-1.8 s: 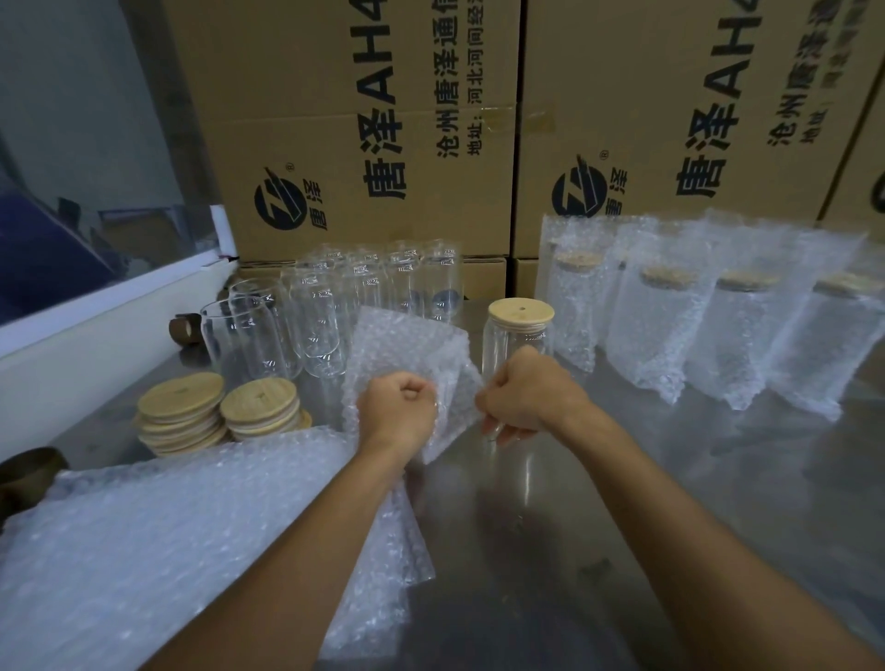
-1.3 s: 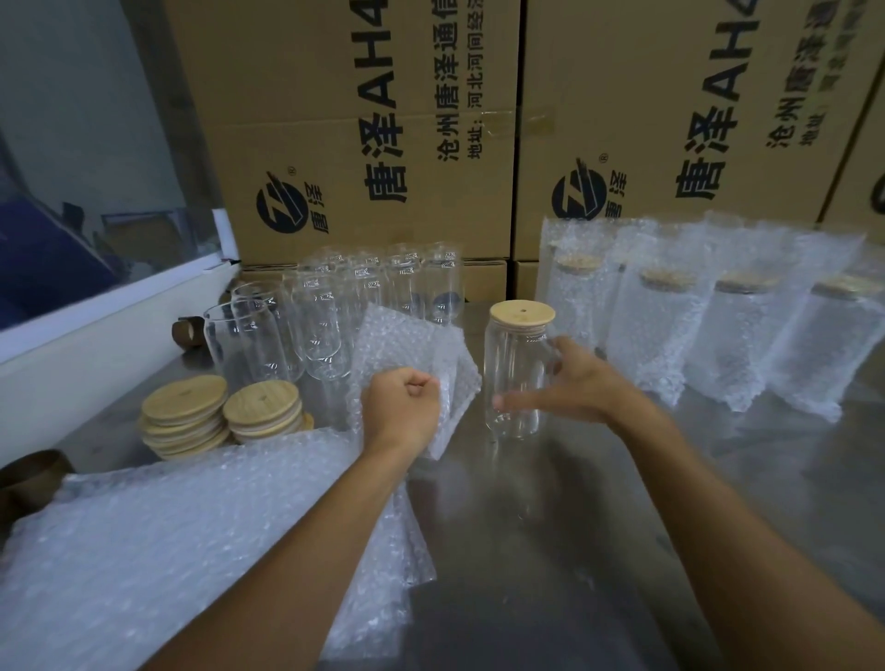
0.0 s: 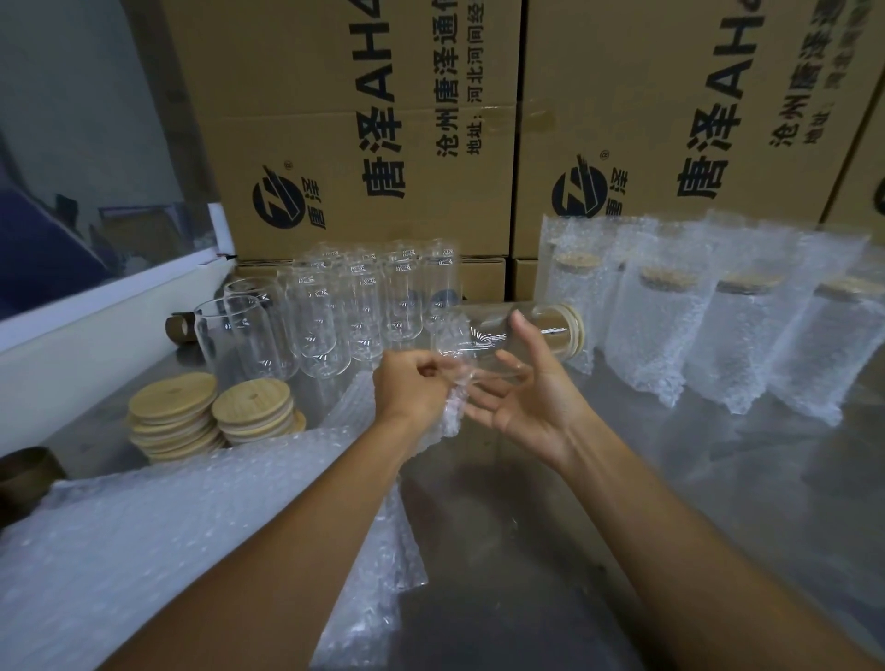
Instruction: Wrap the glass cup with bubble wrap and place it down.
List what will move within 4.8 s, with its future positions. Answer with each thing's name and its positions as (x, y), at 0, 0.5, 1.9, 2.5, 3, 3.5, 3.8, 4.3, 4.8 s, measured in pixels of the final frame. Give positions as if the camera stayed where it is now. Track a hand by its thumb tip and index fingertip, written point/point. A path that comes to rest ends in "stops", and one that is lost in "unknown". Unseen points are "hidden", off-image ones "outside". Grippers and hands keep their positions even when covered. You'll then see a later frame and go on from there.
glass cup with wooden lid: (509, 336) (506, 341) (463, 379) (452, 383) (466, 381) (477, 378) (475, 390) (468, 389) (447, 384)
bubble wrap bag: (396, 401) (435, 396) (456, 406) (456, 373) (467, 376) (473, 372) (476, 381) (475, 382) (462, 385)
left hand: (465, 370)/(464, 364) (417, 371)/(429, 371) (417, 353)/(424, 352) (423, 258)/(426, 261) (444, 319)/(435, 318) (430, 305)/(423, 304) (419, 298)/(412, 298) (492, 389)/(427, 307) (466, 336)/(434, 308)
right hand: (502, 319)/(488, 347) (473, 352)/(503, 342) (504, 340)/(507, 323) (525, 307)/(518, 284) (510, 289)/(532, 289) (531, 286)/(534, 325) (486, 340)/(491, 280) (487, 350)/(477, 323) (469, 333)/(465, 298)

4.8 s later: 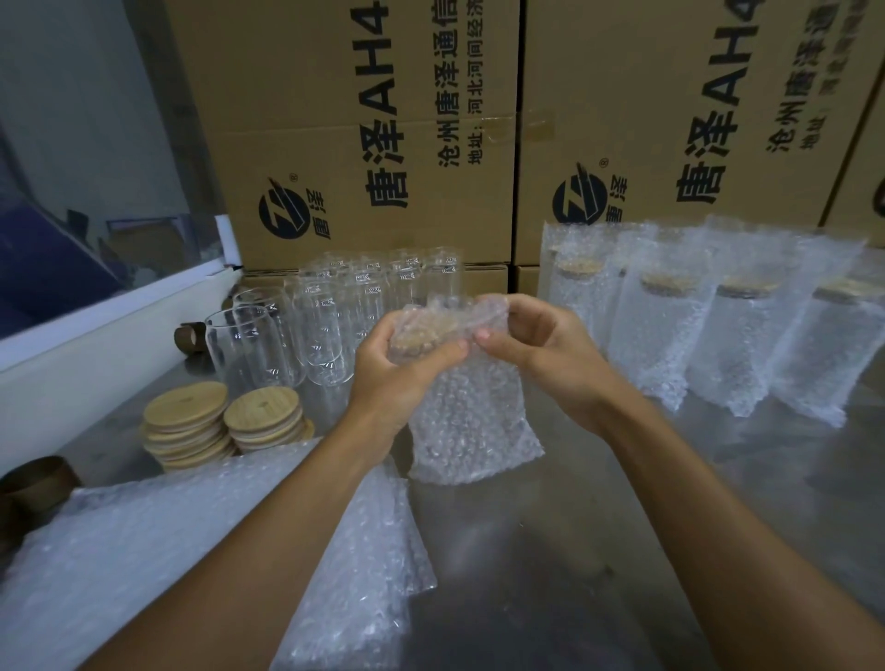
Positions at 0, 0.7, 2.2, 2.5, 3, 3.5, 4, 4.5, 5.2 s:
glass cup with wooden lid: (454, 390) (459, 373) (601, 335) (589, 340) (562, 345) (589, 337) stops
bubble wrap bag: (467, 390) (472, 366) (607, 315) (593, 324) (551, 331) (591, 320) (597, 316) (590, 319) (588, 316)
left hand: (471, 343)/(440, 316) (488, 282)/(453, 276) (581, 497)/(563, 493) (563, 480)/(551, 490) (565, 480)/(552, 483) stops
right hand: (474, 340)/(470, 306) (448, 441)/(452, 387) (566, 361)/(636, 355) (572, 370)/(642, 369) (539, 368)/(592, 335) (560, 353)/(613, 357) (561, 347)/(614, 361) (555, 351)/(615, 357) (557, 349)/(639, 327)

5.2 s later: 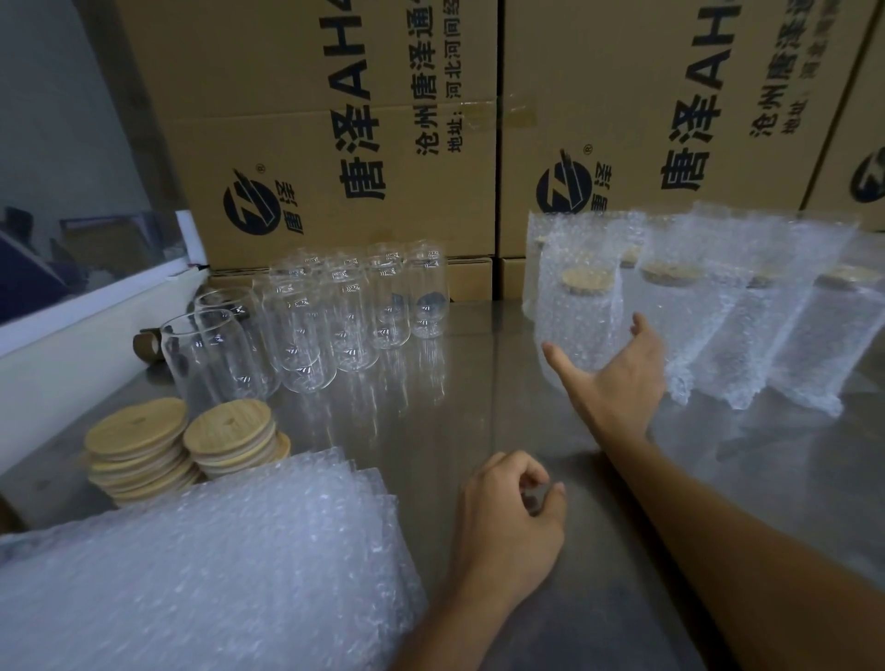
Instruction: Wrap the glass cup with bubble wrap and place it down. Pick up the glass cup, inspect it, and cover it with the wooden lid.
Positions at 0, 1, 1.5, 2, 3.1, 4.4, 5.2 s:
clear glass cup: (210, 362) (210, 362) (224, 353) (375, 329) (452, 404) (446, 403) (465, 402)
left hand: (562, 483)/(552, 493) (450, 452)/(463, 448) unknown
right hand: (550, 346)/(634, 319) (283, 301)/(281, 285) (218, 357)/(238, 357) (373, 298)/(395, 315) (413, 381)/(411, 306) (390, 360)/(450, 334) (453, 296)/(465, 325)

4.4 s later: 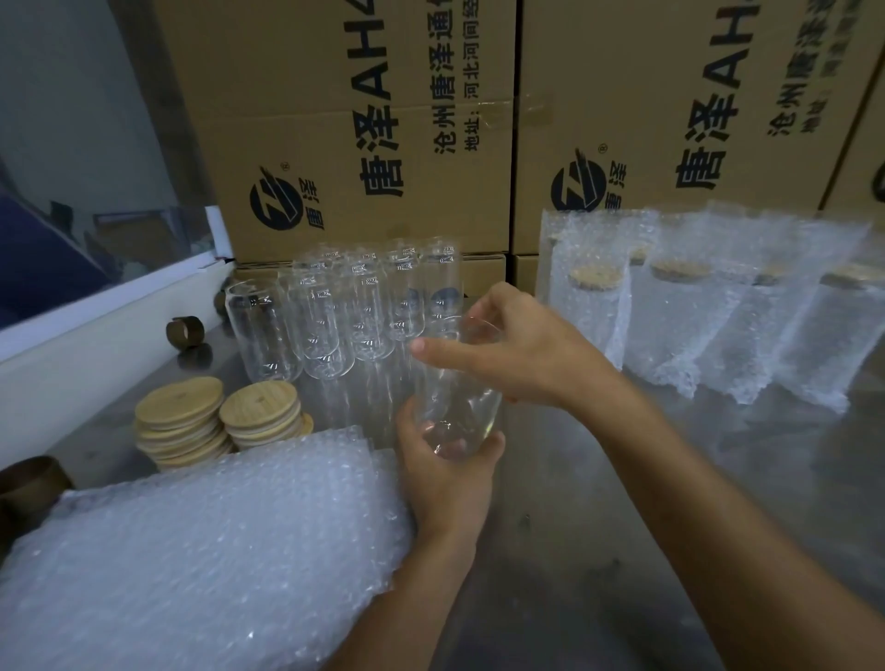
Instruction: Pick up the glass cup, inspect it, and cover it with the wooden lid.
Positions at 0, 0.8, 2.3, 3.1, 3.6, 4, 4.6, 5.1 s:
clear glass cup: (458, 386) (475, 385) (441, 358) (459, 356) (461, 369) (474, 368) (464, 379) (454, 368)
left hand: (502, 430)/(426, 389) (539, 418)/(474, 396) (405, 403)/(477, 412) (417, 400)/(500, 440) (416, 402)/(499, 448) (427, 395)/(490, 421) (439, 408)/(469, 409) (441, 384)/(449, 373)
right hand: (408, 343)/(463, 322) (466, 287)/(477, 314) (427, 315)/(426, 340) (414, 347)/(434, 300) (431, 302)/(454, 315) (442, 332)/(441, 328) (461, 403)/(449, 351) (437, 400)/(460, 335)

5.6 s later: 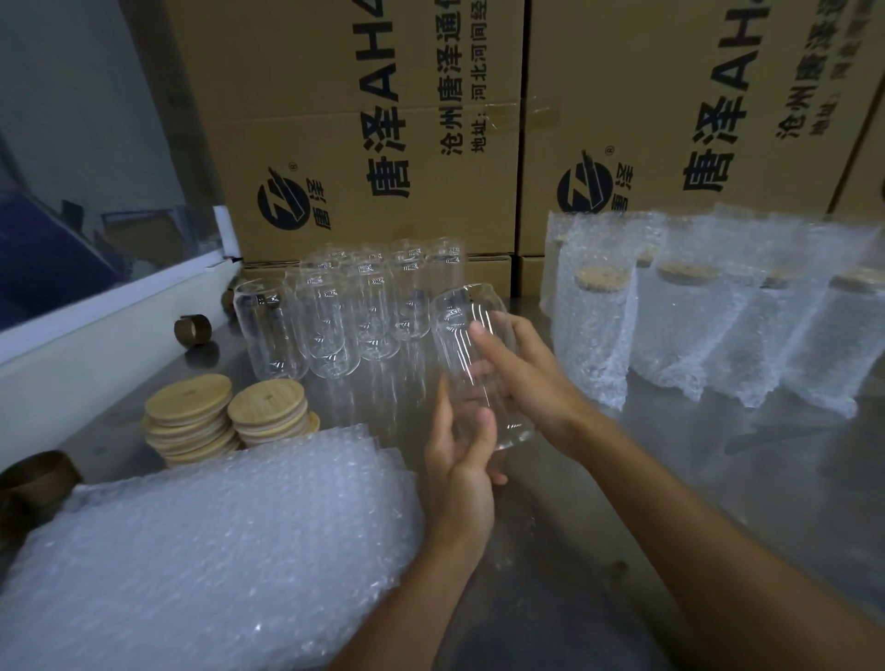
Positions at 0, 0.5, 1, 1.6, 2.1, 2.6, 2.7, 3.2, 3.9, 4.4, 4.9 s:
clear glass cup: (481, 367) (491, 359) (499, 355) (493, 360) (491, 361) (496, 362) (504, 362) (491, 370) (481, 389) (464, 393) (458, 394)
left hand: (492, 404)/(446, 364) (495, 402)/(488, 412) (503, 391)/(476, 412) (463, 396)/(520, 427) (456, 394)/(525, 423) (515, 407)/(467, 399) (484, 402)/(479, 393) (533, 415)/(460, 385) (499, 431)/(440, 386) (430, 272)/(413, 297) (238, 384)/(224, 381)
right hand: (477, 324)/(477, 316) (484, 309)/(475, 319) (498, 292)/(498, 293) (509, 291)/(481, 313) (486, 295)/(474, 313) (478, 296)/(502, 278) (495, 288)/(495, 286) (469, 315)/(488, 313) (458, 381)/(484, 324) (453, 384)/(473, 317) (447, 379)/(466, 319)

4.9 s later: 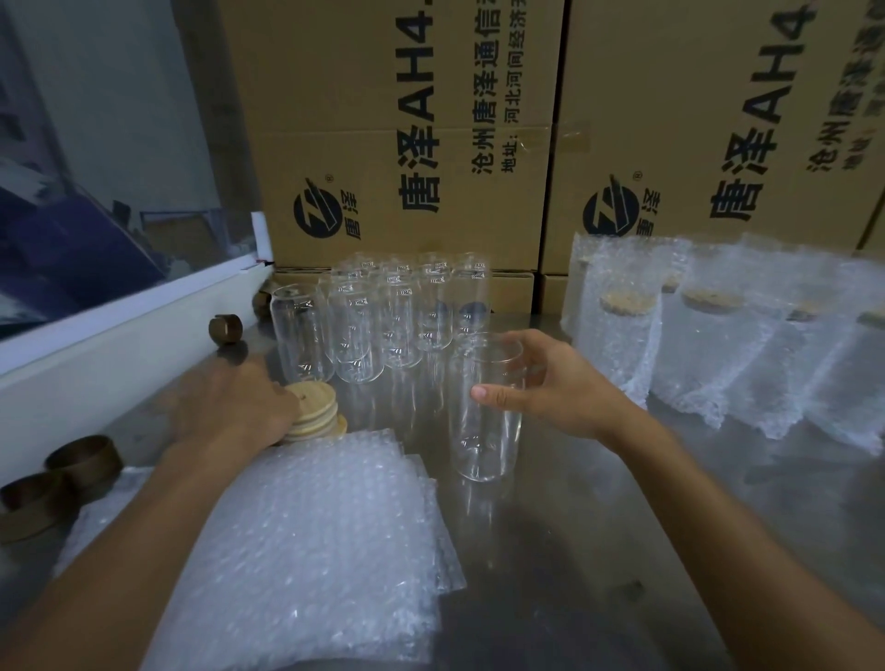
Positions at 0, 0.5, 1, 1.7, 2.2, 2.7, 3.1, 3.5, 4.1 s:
clear glass cup: (487, 407) (486, 411) (486, 411) (488, 405) (474, 354) (456, 354) (489, 357) (517, 384) (529, 396)
round wooden lid: (228, 396) (353, 354) (502, 324) (529, 310) (512, 313) (524, 318) (526, 294) (522, 308) (530, 337)
left hand: (275, 384)/(260, 380) (393, 352)/(359, 311) (520, 355)/(495, 268) (529, 397)/(469, 352) (536, 370)/(502, 319) (500, 366)/(489, 286) (541, 354)/(508, 292) (528, 361)/(482, 279) (381, 482)/(332, 487)
right hand: (476, 392)/(493, 334) (479, 341)/(502, 301) (484, 320)/(479, 277) (495, 301)/(500, 275) (492, 314)/(487, 277) (518, 290)/(516, 265) (490, 293)/(523, 255) (488, 319)/(504, 306) (495, 356)/(528, 326)

